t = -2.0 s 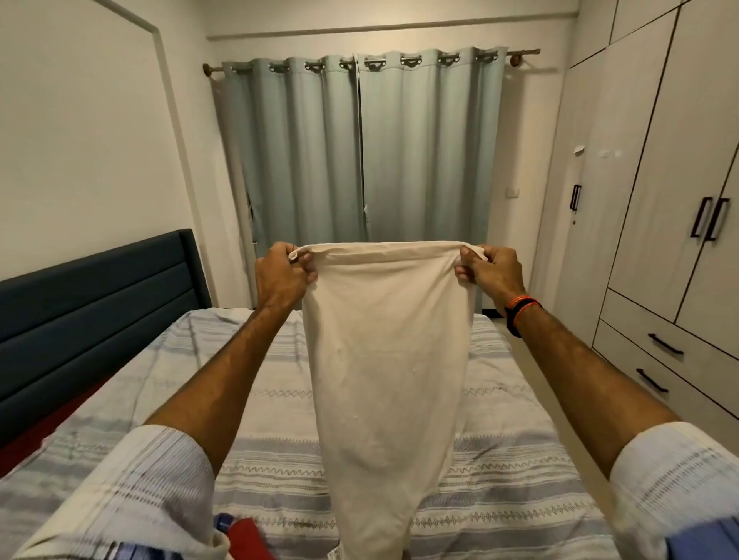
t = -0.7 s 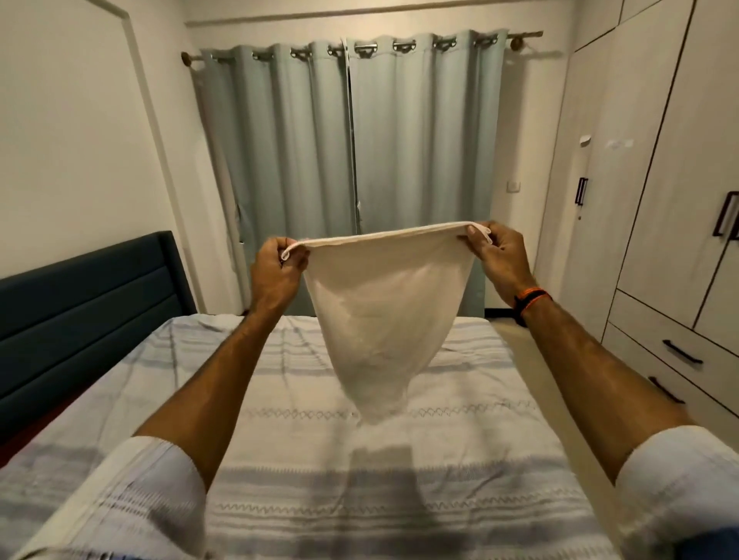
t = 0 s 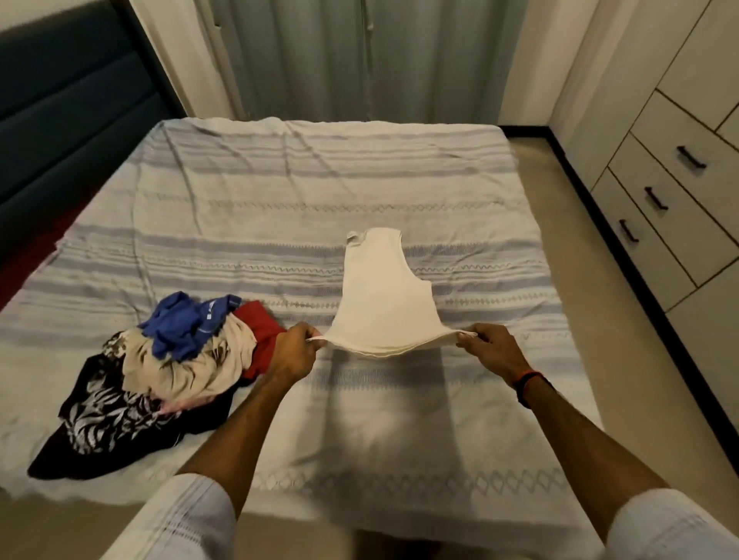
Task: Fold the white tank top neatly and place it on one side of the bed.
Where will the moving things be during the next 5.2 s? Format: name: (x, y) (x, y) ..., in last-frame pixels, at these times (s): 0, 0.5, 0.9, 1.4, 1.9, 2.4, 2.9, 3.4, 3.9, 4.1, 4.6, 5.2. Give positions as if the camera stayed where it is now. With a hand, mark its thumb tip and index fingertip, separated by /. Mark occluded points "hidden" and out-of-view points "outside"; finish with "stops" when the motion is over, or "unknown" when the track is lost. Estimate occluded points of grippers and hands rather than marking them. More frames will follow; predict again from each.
white tank top: (383, 298) (385, 371) (393, 385) (393, 348) (389, 323) (389, 322) (389, 322) (393, 325) (396, 329) (395, 327) (401, 360) (400, 342)
left hand: (321, 339)/(316, 343) (312, 442)/(314, 440) (318, 475)/(322, 469) (331, 409)/(332, 407) (347, 325)/(339, 325) (358, 389)/(330, 378) (355, 391)/(341, 399) (340, 385)/(328, 383) (345, 391)/(345, 377) (341, 385)/(343, 375) (346, 386)/(343, 386) (348, 331)/(345, 333)
right hand: (458, 337)/(458, 345) (465, 433)/(465, 439) (476, 462)/(476, 468) (468, 402)/(466, 404) (444, 326)/(448, 327) (432, 383)/(450, 376) (433, 386)/(440, 391) (448, 379)/(464, 368) (454, 388)/(457, 378) (460, 377)/(462, 375) (464, 375)/(469, 380) (443, 319)/(446, 326)

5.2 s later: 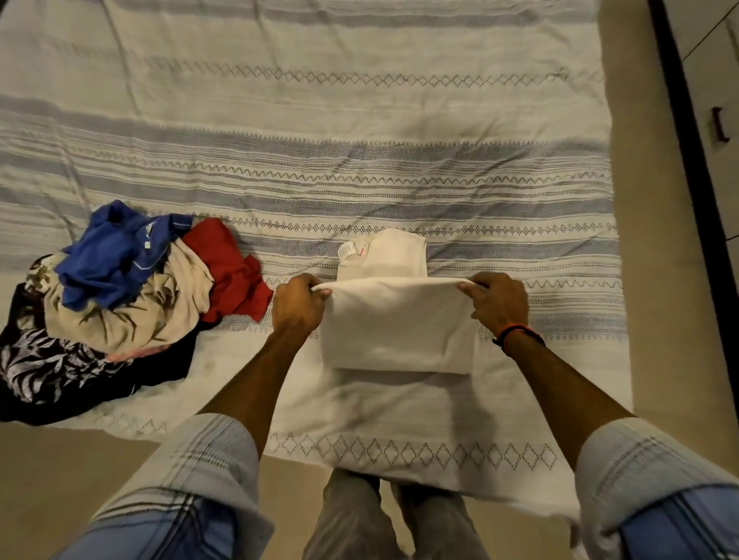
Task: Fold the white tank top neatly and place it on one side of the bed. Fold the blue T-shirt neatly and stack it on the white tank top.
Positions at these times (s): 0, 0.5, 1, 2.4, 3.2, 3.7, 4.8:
white tank top: (395, 309) (396, 300) (393, 308) (479, 312) (529, 309) (524, 275) (524, 275)
left hand: (325, 288)/(322, 289) (339, 241)/(325, 229) (361, 294)/(330, 294) (458, 291)/(444, 273) (525, 317)/(497, 294) (538, 310)/(508, 291) (140, 390)/(125, 384)
right hand: (458, 281)/(461, 290) (450, 236)/(456, 229) (425, 290)/(452, 292) (549, 302)/(556, 287) (612, 322)/(624, 306) (614, 312)/(620, 301) (220, 352)/(225, 331)

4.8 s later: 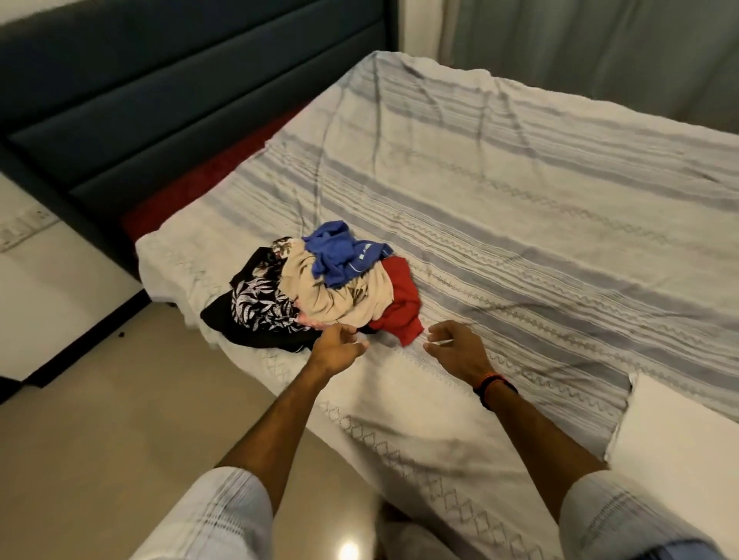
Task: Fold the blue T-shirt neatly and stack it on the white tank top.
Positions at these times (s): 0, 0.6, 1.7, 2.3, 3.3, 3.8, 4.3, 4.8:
blue printed T-shirt: (343, 253) (343, 253) (335, 248) (345, 218) (312, 177) (328, 179) (417, 174) (525, 209)
left hand: (366, 344)/(354, 336) (340, 285)/(335, 278) (351, 253)/(345, 245) (330, 133)/(335, 137) outside outside outside outside
right hand: (426, 346)/(432, 334) (380, 281)/(384, 275) (363, 237)/(362, 235) (346, 172)/(351, 160) (345, 117)/(364, 120) (378, 23)/(414, 19) outside outside

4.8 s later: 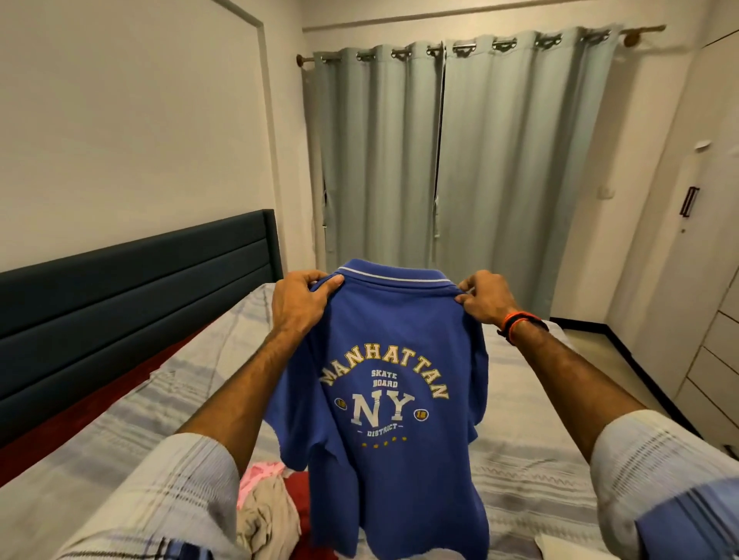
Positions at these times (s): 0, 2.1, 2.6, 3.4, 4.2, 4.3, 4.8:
blue printed T-shirt: (387, 410) (417, 382) (415, 382) (418, 391) (421, 384) stops
left hand: (338, 272)/(334, 281) (367, 294)/(363, 290) (360, 300)/(366, 294) (376, 297)/(366, 296) (373, 309)/(372, 305) (374, 309)/(378, 301) (389, 309)/(375, 295)
right hand: (462, 296)/(460, 299) (488, 298)/(488, 295) (492, 302)/(482, 294) (468, 295)/(486, 300) (483, 314)/(474, 301) (488, 313)/(475, 303) (463, 306)/(479, 304)

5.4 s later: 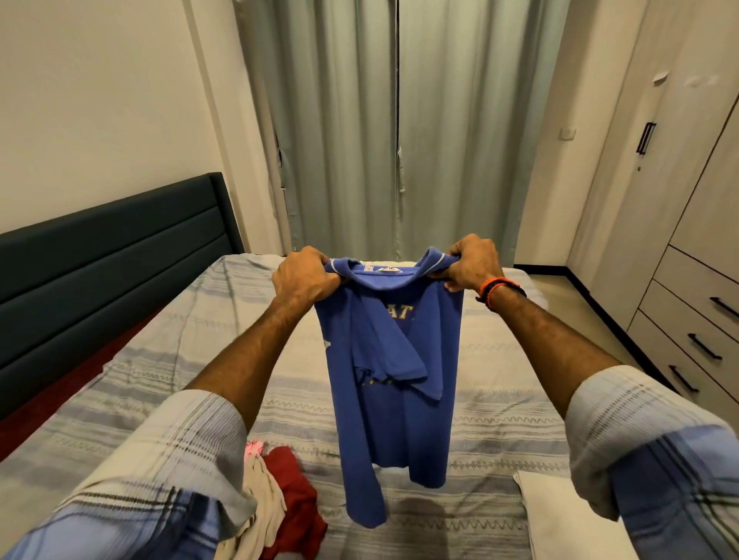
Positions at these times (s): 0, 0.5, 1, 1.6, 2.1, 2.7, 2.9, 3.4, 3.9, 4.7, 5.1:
blue printed T-shirt: (393, 369) (402, 373) (405, 403) (409, 501) (409, 485) (402, 464) (402, 464) (402, 464) (402, 468) (403, 490) (402, 490)
left hand: (342, 268)/(332, 271) (353, 288)/(339, 293) (362, 297)/(345, 308) (371, 449)/(361, 451) (377, 424)/(367, 429) (385, 435)/(373, 424) (385, 463)/(371, 453) (367, 527)/(351, 513) outside/(336, 558) outside outside
right hand: (430, 276)/(447, 271) (439, 292)/(454, 287) (456, 301)/(465, 298) (454, 452)/(470, 455) (451, 431)/(449, 429) (425, 432)/(431, 420) (422, 462)/(427, 452) (423, 522)/(427, 512) outside outside outside

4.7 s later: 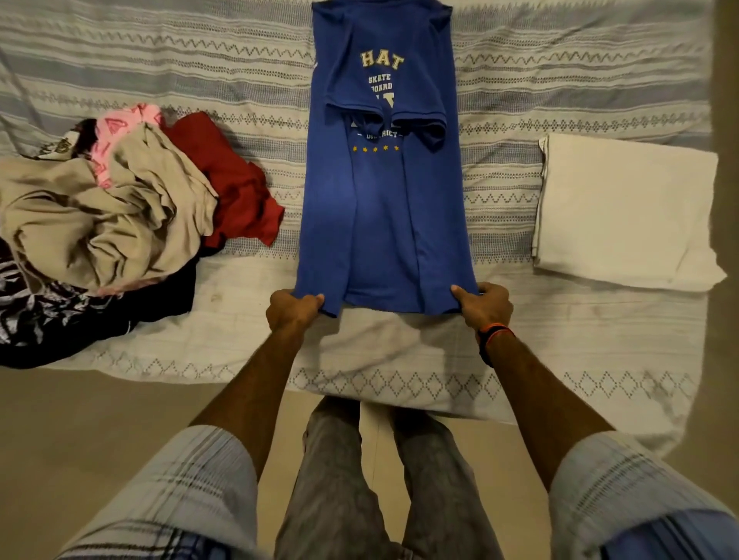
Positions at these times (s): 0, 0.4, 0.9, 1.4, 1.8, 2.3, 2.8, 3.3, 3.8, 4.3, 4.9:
blue printed T-shirt: (383, 162) (383, 161) (378, 175) (376, 174) (373, 177) (373, 174) (375, 174) (377, 170) (380, 167) (381, 166) (387, 167)
left hand: (322, 292)/(305, 298) (317, 296)/(298, 300) (311, 287)/(308, 290) (303, 290)/(303, 297) (313, 297)/(307, 308) (304, 286)/(303, 296) (311, 270)/(309, 256) (343, 224)/(335, 224) (356, 265)/(345, 213) (354, 293)/(342, 260) (435, 222)/(413, 215)
right hand: (454, 281)/(466, 289) (433, 301)/(439, 290) (353, 286)/(361, 295) (341, 297)/(350, 301) (325, 289)/(348, 289) (322, 293)/(338, 287) (336, 300)/(353, 302) (338, 304)/(343, 307) (352, 307)/(355, 314) (374, 304)/(383, 302) (435, 308)/(440, 298)

